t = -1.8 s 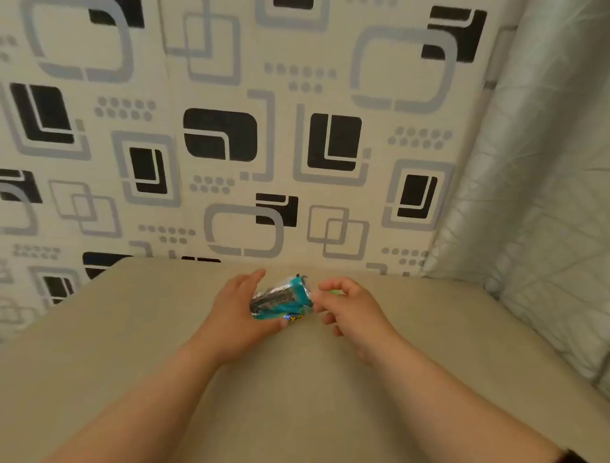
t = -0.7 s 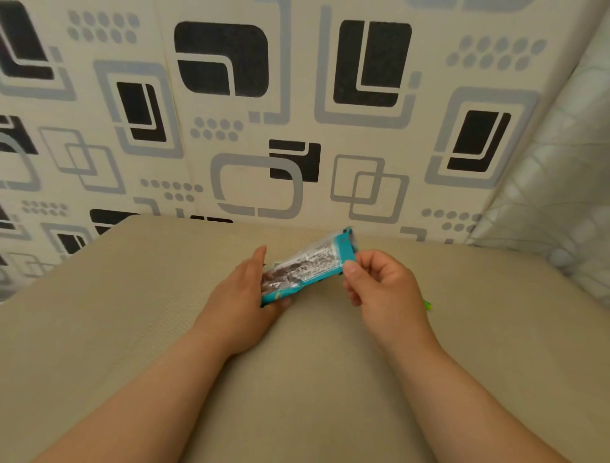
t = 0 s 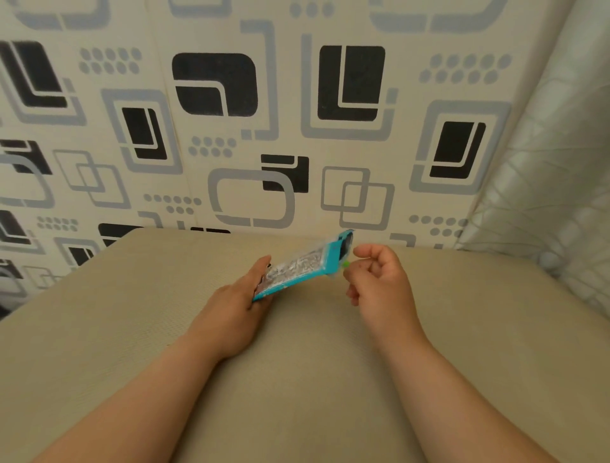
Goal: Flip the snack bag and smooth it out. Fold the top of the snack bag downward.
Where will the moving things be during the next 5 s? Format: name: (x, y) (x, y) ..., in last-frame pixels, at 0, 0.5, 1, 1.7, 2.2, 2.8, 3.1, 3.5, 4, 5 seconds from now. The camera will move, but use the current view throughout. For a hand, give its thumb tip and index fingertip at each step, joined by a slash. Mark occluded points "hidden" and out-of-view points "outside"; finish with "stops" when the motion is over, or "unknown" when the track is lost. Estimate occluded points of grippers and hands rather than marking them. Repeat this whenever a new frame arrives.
teal snack bag: (302, 266) (300, 243) (281, 242) (312, 270) (304, 305) (303, 311) (301, 316) (300, 317) (301, 316) (308, 318)
left hand: (271, 289)/(272, 251) (279, 283)/(305, 290) (262, 269)/(292, 275) (288, 290)/(301, 287) (308, 266)/(317, 266) (293, 260)/(304, 269) (285, 257)/(305, 265) (286, 241)/(315, 268) (298, 263)/(302, 269) (297, 271)/(302, 265)
right hand: (347, 268)/(349, 252) (323, 274)/(322, 257) (310, 288)/(313, 286) (331, 258)/(323, 260) (325, 265)/(321, 264) (329, 269)/(320, 256) (329, 273)/(317, 265) (334, 278)/(320, 276) (342, 271)/(321, 256) (327, 275)/(323, 268)

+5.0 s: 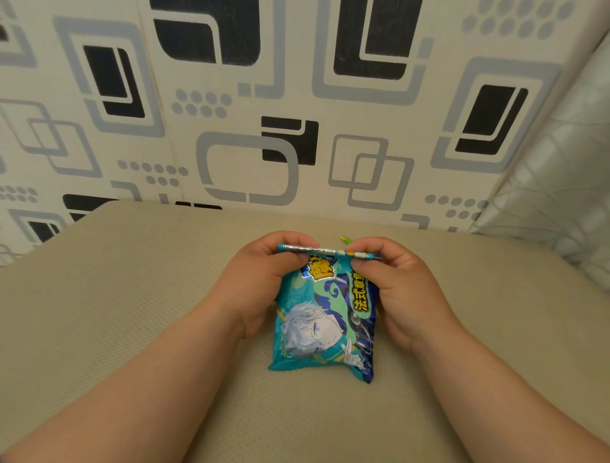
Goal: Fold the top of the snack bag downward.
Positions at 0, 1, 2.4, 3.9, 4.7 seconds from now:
teal snack bag: (325, 313) (323, 308) (328, 299) (325, 302) (316, 312)
green straw-like sealing stick: (346, 241) (346, 241) (346, 241) (346, 241) (369, 257)
left hand: (310, 257)/(318, 250) (312, 261)/(319, 235) (313, 264)/(326, 260) (307, 266)/(314, 238) (317, 269)/(333, 262)
right hand: (345, 262)/(346, 255) (339, 264)/(338, 249) (347, 266)/(345, 260) (339, 274)/(341, 261) (365, 274)/(365, 243)

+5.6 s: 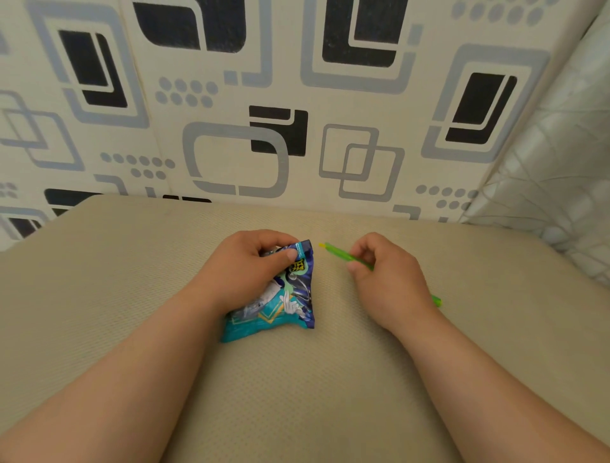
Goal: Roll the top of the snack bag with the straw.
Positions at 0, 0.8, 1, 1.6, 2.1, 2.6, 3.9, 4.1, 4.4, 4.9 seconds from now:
teal snack bag: (279, 294) (280, 295) (279, 299) (277, 304) (279, 308) (282, 309) (278, 307) (277, 300) (277, 300) (284, 302)
green straw-like sealing stick: (360, 262) (363, 263) (364, 263) (363, 265) (358, 268) (353, 270) (346, 264) (349, 262) stops
left hand: (297, 250)/(308, 249) (300, 255)/(310, 247) (301, 259)/(311, 252) (299, 265)/(309, 260) (301, 269)/(311, 264) (305, 271)/(314, 268) (301, 271)/(302, 268) (301, 267)/(296, 263) (291, 271)/(288, 269) (294, 271)/(293, 273)
right hand: (347, 261)/(348, 255) (340, 261)/(339, 254) (339, 264)/(338, 257) (338, 268)/(335, 263) (333, 271)/(330, 268) (326, 272)/(323, 267) (324, 266)/(322, 263) (328, 261)/(325, 261) (332, 257)/(329, 256) (330, 265)/(325, 263)

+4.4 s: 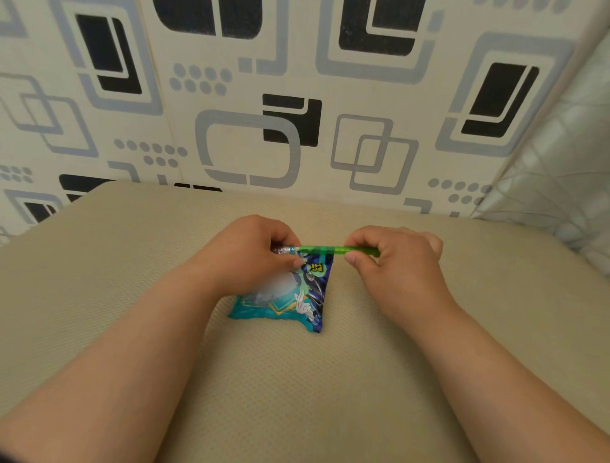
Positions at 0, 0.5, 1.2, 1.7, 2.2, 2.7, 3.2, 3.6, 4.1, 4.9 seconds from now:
teal snack bag: (289, 288) (296, 290) (302, 288) (303, 287) (309, 293) (311, 280) (312, 273) (316, 275) (318, 276) (322, 281)
left hand: (303, 260)/(300, 258) (305, 260)/(305, 262) (315, 260)/(312, 255) (306, 259)/(299, 259) (310, 264)/(305, 263) (317, 249)/(311, 225) (321, 247)/(325, 244) (329, 248)/(330, 249) (335, 248)/(337, 247) (337, 249)/(334, 255)
right hand: (344, 247)/(341, 246) (342, 255)/(337, 253) (342, 249)/(338, 245) (348, 250)/(344, 248) (342, 253)/(338, 249) (347, 245)/(343, 243) (346, 242)/(344, 240) (342, 240)/(338, 239) (342, 235)/(337, 238) (340, 235)/(334, 238)

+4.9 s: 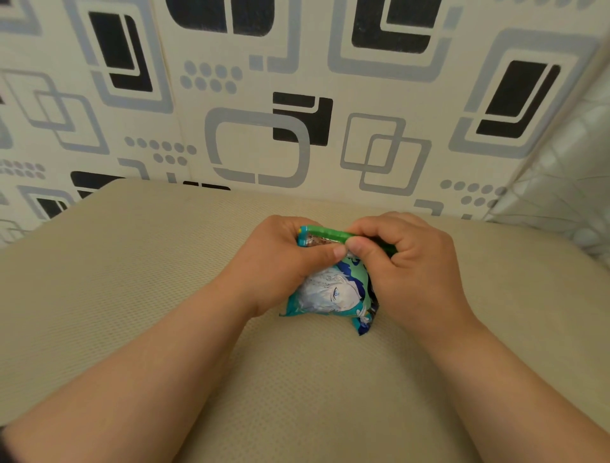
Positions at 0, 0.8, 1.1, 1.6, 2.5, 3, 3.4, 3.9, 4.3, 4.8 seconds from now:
teal snack bag: (332, 284) (340, 288) (339, 291) (339, 301) (318, 267) (327, 273) (327, 272) (314, 263) (323, 269) (329, 273)
green straw-like sealing stick: (376, 243) (382, 246) (378, 246) (368, 252) (337, 229) (332, 231) (323, 230) (314, 220) (311, 226) (300, 231)
left hand: (347, 252)/(343, 258) (353, 259)/(356, 265) (352, 257)/(342, 274) (354, 266)/(347, 278) (328, 249)/(334, 247) (337, 254)/(341, 256) (338, 254)/(340, 255) (324, 242)/(331, 246) (332, 249)/(337, 249) (337, 255)/(344, 254)
right hand: (350, 237)/(344, 240) (354, 240)/(349, 241) (352, 240)/(345, 242) (339, 245)/(333, 244) (374, 227)/(374, 231) (376, 225)/(377, 236) (388, 212)/(367, 231) (390, 213)/(377, 230) (385, 222)/(381, 237) (378, 224)/(373, 242)

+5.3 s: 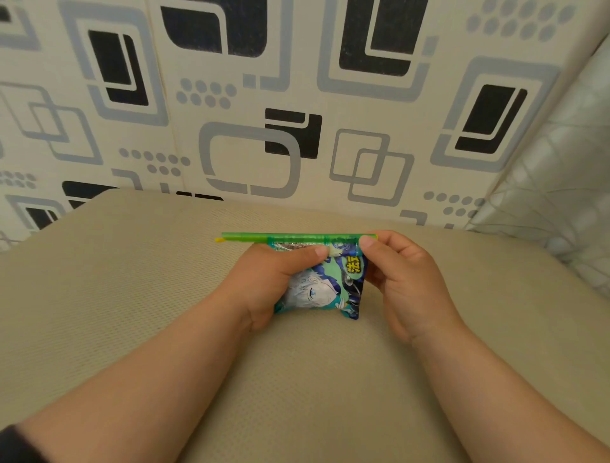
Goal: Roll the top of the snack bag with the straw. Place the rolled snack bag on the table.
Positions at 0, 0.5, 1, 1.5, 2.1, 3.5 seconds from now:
teal snack bag: (318, 278) (340, 262) (337, 257) (309, 246) (316, 250) (311, 256)
green straw-like sealing stick: (298, 238) (329, 222) (337, 217) (311, 206) (333, 223) (319, 239)
left hand: (331, 259)/(337, 258) (320, 237)/(327, 239) (377, 264)/(359, 220) (300, 222)/(322, 222) (295, 220)/(310, 229) (275, 204)/(307, 232)
right hand: (355, 239)/(355, 248) (369, 235)/(373, 245) (354, 234)/(343, 237) (338, 255)/(335, 246) (338, 264)/(337, 252) (338, 252)/(332, 248)

